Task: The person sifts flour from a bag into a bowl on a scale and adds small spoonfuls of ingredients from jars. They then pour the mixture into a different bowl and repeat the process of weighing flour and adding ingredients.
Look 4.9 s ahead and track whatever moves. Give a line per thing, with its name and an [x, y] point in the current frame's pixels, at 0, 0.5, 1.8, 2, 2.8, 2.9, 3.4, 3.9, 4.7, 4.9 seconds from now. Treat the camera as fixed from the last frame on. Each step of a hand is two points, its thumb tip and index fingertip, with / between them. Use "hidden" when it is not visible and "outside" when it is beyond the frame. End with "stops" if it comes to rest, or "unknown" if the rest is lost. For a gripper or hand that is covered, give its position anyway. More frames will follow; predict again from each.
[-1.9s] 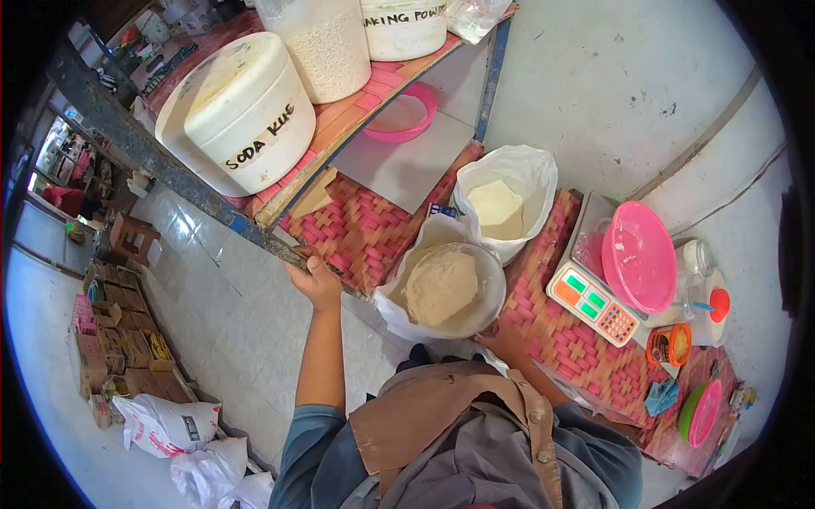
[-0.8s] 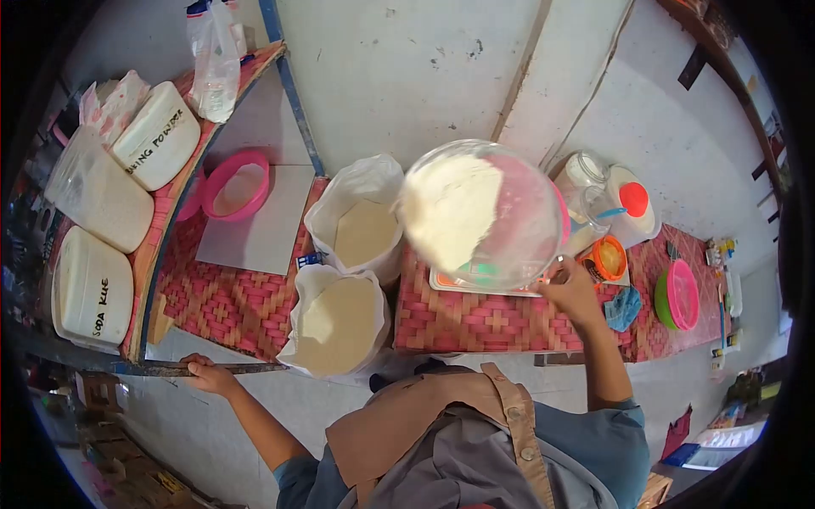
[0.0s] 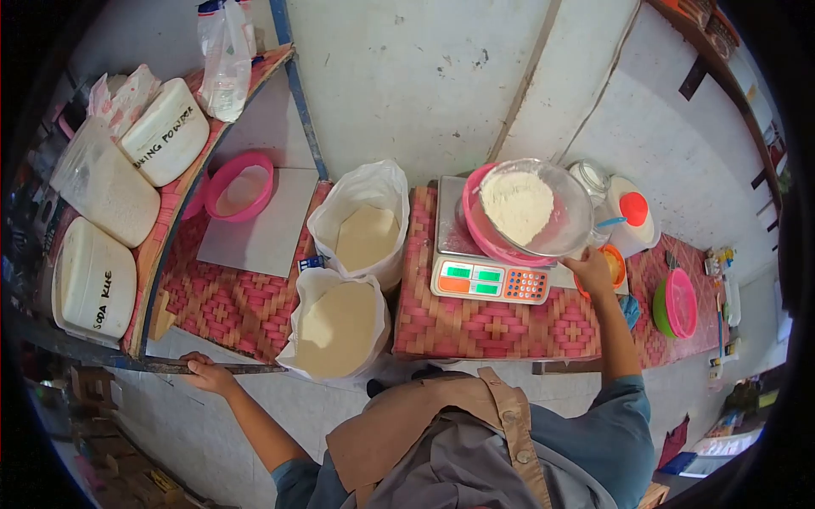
metal sieve with wooden handle: [535, 210] [533, 214] [537, 211] [534, 212] [538, 210] [539, 209] [538, 210] [501, 196] [329, 331] [346, 319]
right hand: [565, 261]/[586, 264] [563, 264]/[581, 269] [562, 266]/[580, 271] [560, 267]/[579, 272] [555, 266]/[576, 271] [557, 267]/[577, 272] [551, 268]/[572, 275] [516, 287]/[541, 286] [344, 330]/[337, 318] [450, 301]/[462, 265]

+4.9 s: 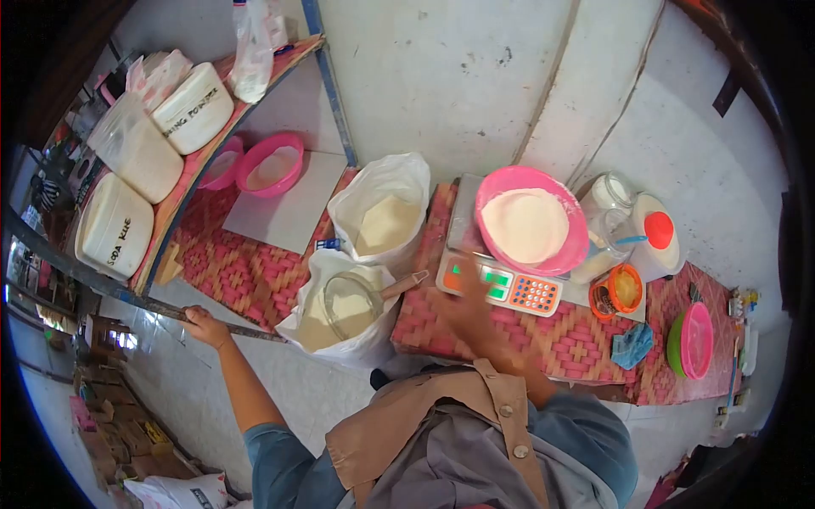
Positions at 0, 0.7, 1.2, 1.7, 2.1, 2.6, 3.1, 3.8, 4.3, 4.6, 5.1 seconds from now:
blue plastic measuring spoon: [627, 242] [627, 242] [618, 225] [626, 235] [645, 238] [632, 232] [591, 242] [617, 238] [643, 240] [644, 237] [577, 243]
right hand: [438, 292]/[454, 257] [636, 253]/[652, 259] [625, 217]/[625, 221] [630, 229]/[627, 235] [678, 237]/[668, 234] [660, 260]/[654, 252] [612, 289]/[611, 280] [622, 230]/[619, 234] [673, 238]/[663, 238] [681, 251]/[672, 246] [586, 297]/[589, 287]

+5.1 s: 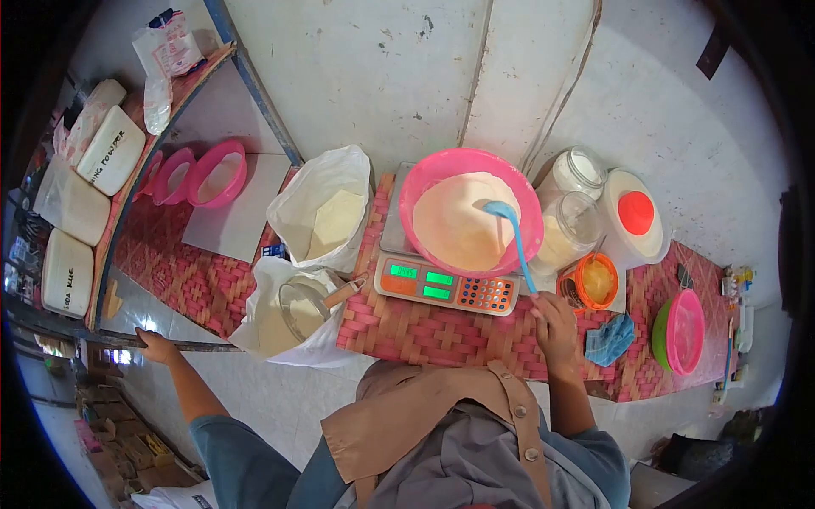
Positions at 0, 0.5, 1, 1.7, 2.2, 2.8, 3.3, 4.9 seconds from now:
pink plastic bowl: [470, 213] [470, 213] [470, 213] [470, 213] [470, 213] [470, 213] [412, 241] hidden
blue plastic measuring spoon: [518, 242] [620, 170] [592, 151] [618, 173] [517, 239] [598, 244] [587, 236] [572, 239]
left hand: [135, 326]/[147, 329] [136, 327]/[146, 328] [136, 327]/[142, 328] [137, 328]/[144, 329] [136, 327]/[145, 330] [418, 265]/[416, 262] [370, 288]/[374, 277] [231, 281]/[210, 271]
right hand: [532, 307]/[536, 295] [645, 165]/[644, 168] [605, 116]/[614, 124] [661, 171]/[652, 168] [547, 296]/[549, 282] [617, 280]/[618, 269] [610, 258]/[620, 250] [534, 256]/[552, 247]

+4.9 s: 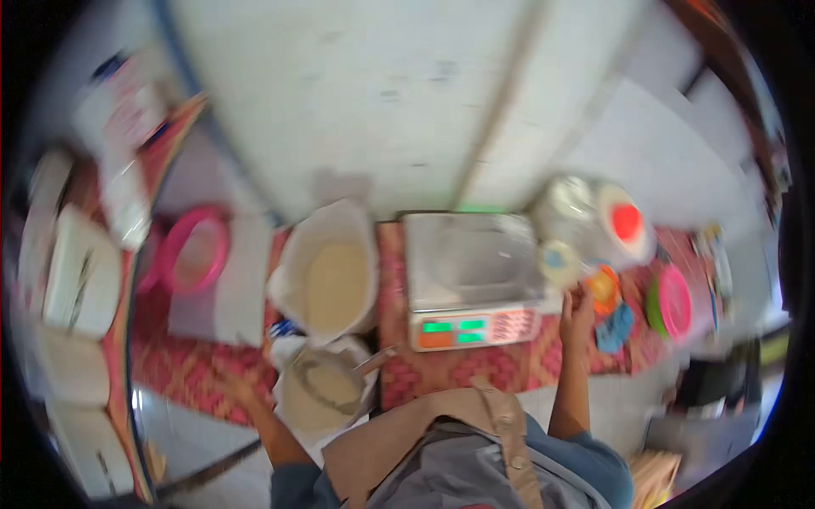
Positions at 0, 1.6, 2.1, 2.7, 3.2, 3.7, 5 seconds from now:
metal sieve with wooden handle: [329, 379] [329, 379] [329, 379] [329, 379] [329, 379] [329, 379] [306, 402]
pink plastic bowl: [674, 300] hidden [704, 241] [502, 259] stops

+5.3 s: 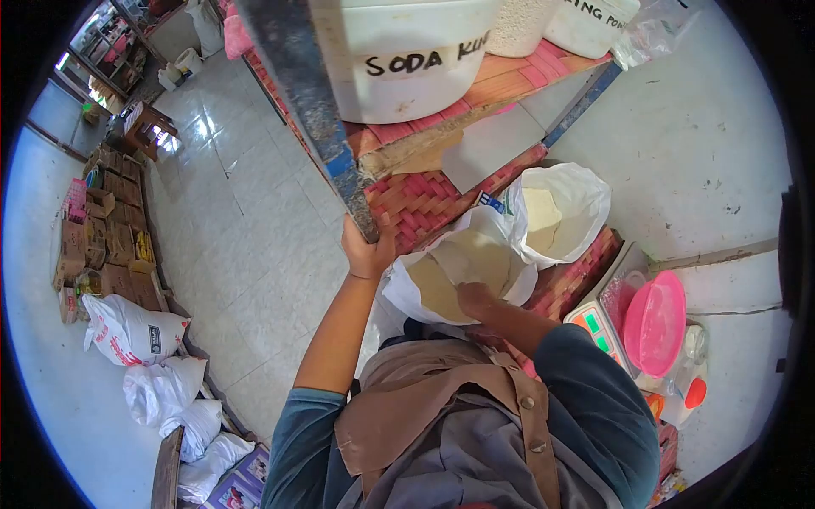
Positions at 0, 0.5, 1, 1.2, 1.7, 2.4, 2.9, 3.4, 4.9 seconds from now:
metal sieve with wooden handle: [451, 265] [441, 270] [463, 285] [482, 289] [522, 296] [675, 341] [674, 338] stops
left hand: [382, 212]/[374, 215] [377, 212]/[374, 219] [380, 213]/[376, 220] [383, 214]/[378, 221] [365, 206]/[356, 208] [372, 207]/[366, 211] [373, 208]/[368, 214] [375, 208]/[371, 215] [378, 210]/[374, 218]
right hand: [465, 295]/[468, 292] [455, 312]/[462, 306] [491, 337]/[504, 324] [507, 348]/[516, 331] [555, 367]/[574, 343] [657, 393]/[657, 407] [656, 389]/[655, 404] stops

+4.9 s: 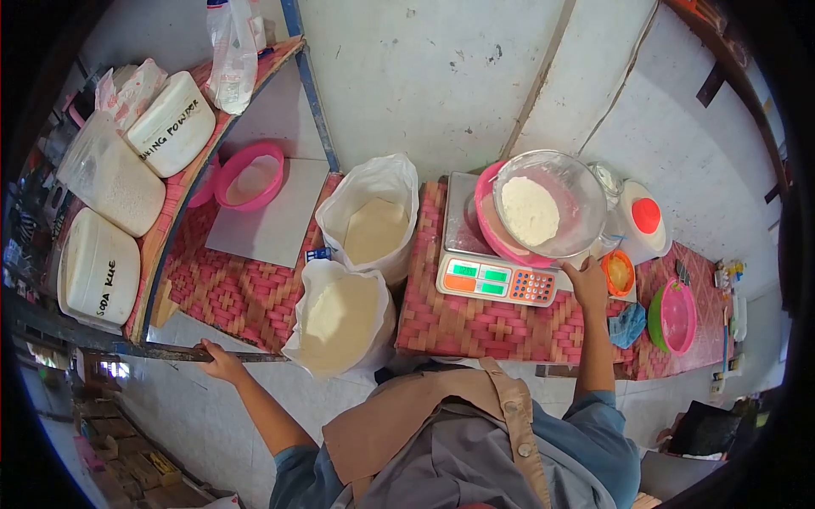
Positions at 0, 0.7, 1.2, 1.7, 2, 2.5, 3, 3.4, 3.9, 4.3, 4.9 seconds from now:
metal sieve with wooden handle: [549, 204] [540, 209] [546, 206] [538, 207] [542, 207] [542, 209] [543, 209] [550, 206] [356, 274] [345, 330] [361, 314]
right hand: [564, 265]/[585, 276] [562, 265]/[582, 276] [559, 266]/[579, 276] [557, 266]/[578, 276] [557, 267]/[578, 276] [557, 268]/[578, 281] [558, 269]/[579, 280] [557, 268]/[578, 276] [417, 328]/[428, 312] [364, 334]/[362, 328] [623, 226]/[635, 221]

